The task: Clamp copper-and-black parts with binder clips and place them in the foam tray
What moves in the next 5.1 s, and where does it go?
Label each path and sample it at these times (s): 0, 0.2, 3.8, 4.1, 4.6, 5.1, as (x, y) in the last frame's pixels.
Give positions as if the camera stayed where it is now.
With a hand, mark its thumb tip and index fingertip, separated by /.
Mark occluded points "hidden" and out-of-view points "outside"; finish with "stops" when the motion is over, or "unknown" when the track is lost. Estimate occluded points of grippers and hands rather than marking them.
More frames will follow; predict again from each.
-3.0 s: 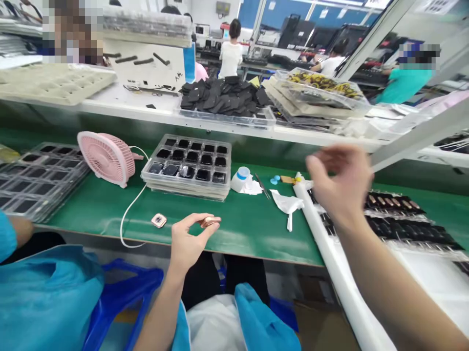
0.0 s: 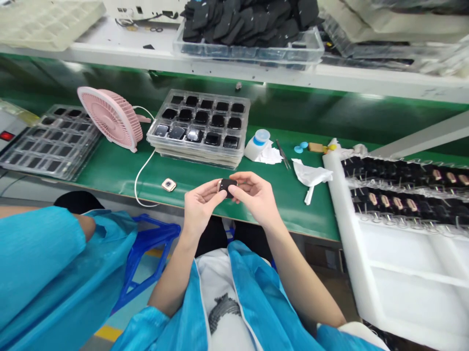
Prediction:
copper watch case: (226, 185) (228, 190) (214, 183) (218, 186) (209, 187) (222, 211)
black foam pad: (228, 187) (228, 190) (216, 186) (219, 189) (211, 190) (220, 212)
left hand: (227, 192)/(222, 179) (230, 195)/(227, 182) (221, 184)/(221, 181) (221, 189)/(220, 184) (214, 189)/(212, 182) (222, 214)/(228, 201)

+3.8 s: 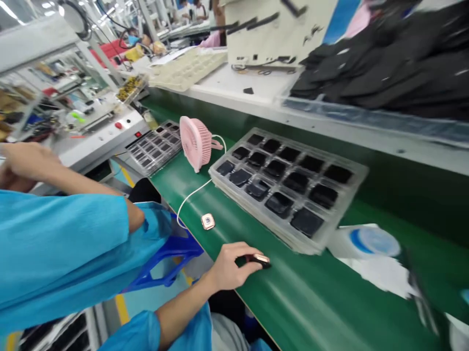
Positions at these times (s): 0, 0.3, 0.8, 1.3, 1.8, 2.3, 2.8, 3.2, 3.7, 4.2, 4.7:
copper watch case: (260, 258) (263, 265) (251, 257) (250, 333) (276, 308) (298, 338) (284, 320) (286, 325) (295, 327) stops
black foam pad: (260, 263) (263, 271) (252, 262) (246, 330) (275, 315) (297, 347) (283, 329) (285, 331) (293, 333) stops
black binder clip: hidden hidden hidden outside (286, 291) (306, 306) (324, 331) (313, 333) (320, 325) (320, 344) (317, 341)
left hand: (268, 267)/(271, 260) (265, 274)/(268, 264) (256, 266)/(259, 253) (246, 345)/(266, 321) (285, 331)/(290, 305) outside/(303, 329) (289, 342)/(289, 312) (293, 342)/(292, 313) (299, 346)/(294, 312) outside/(296, 318) outside/(297, 315)

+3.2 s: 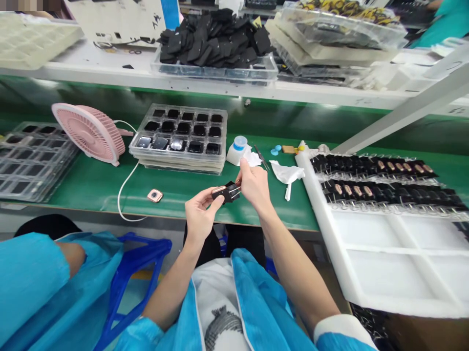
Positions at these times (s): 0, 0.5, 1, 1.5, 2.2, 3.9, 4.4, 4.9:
copper watch case: (221, 194) (223, 191) (222, 192) (223, 191) (232, 194) hidden (218, 200) (214, 196)
black foam pad: (221, 197) (224, 194) (223, 195) (224, 194) (233, 196) hidden (219, 203) (215, 199)
black binder clip: (232, 191) (234, 189) (234, 190) (233, 190) (239, 194) hidden (212, 203) (208, 198)
left hand: (225, 196)/(221, 188) (227, 194)/(222, 188) (228, 195)/(222, 188) (228, 194)/(223, 187) (237, 196)/(230, 189) unknown
right hand: (242, 157)/(237, 183) (246, 158)/(240, 181) (248, 155)/(241, 182) (244, 154)/(240, 183) (250, 163)/(245, 188) unknown

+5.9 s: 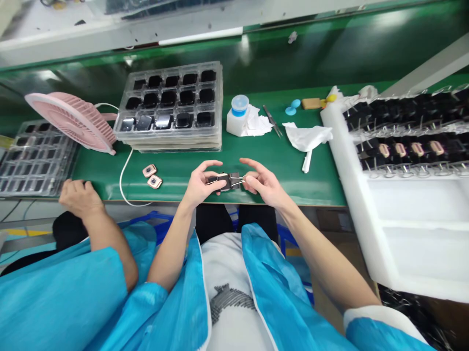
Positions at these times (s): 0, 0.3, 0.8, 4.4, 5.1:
copper watch case: (155, 181) (155, 181) (155, 181) (202, 173) (202, 175)
left hand: (228, 182)/(222, 165) (229, 185)/(225, 170) (229, 185)/(225, 169) (203, 175)/(205, 173) (201, 173)/(202, 170)

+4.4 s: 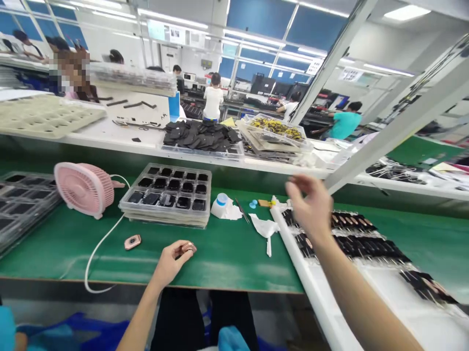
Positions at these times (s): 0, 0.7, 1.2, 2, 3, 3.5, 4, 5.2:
copper watch case: (188, 248) (187, 250) (194, 241) (206, 250) (208, 257) (211, 259) (208, 260) (199, 254)
black foam pad: hidden (240, 134) (201, 242) (208, 257) (209, 263) hidden hidden (223, 251)
left hand: (194, 250)/(194, 248) (194, 248)/(193, 245) (192, 238)/(193, 236) (202, 260)/(204, 250) (201, 262)/(204, 253) (203, 265)/(206, 258) (203, 270)/(205, 264) (199, 256)/(196, 251)

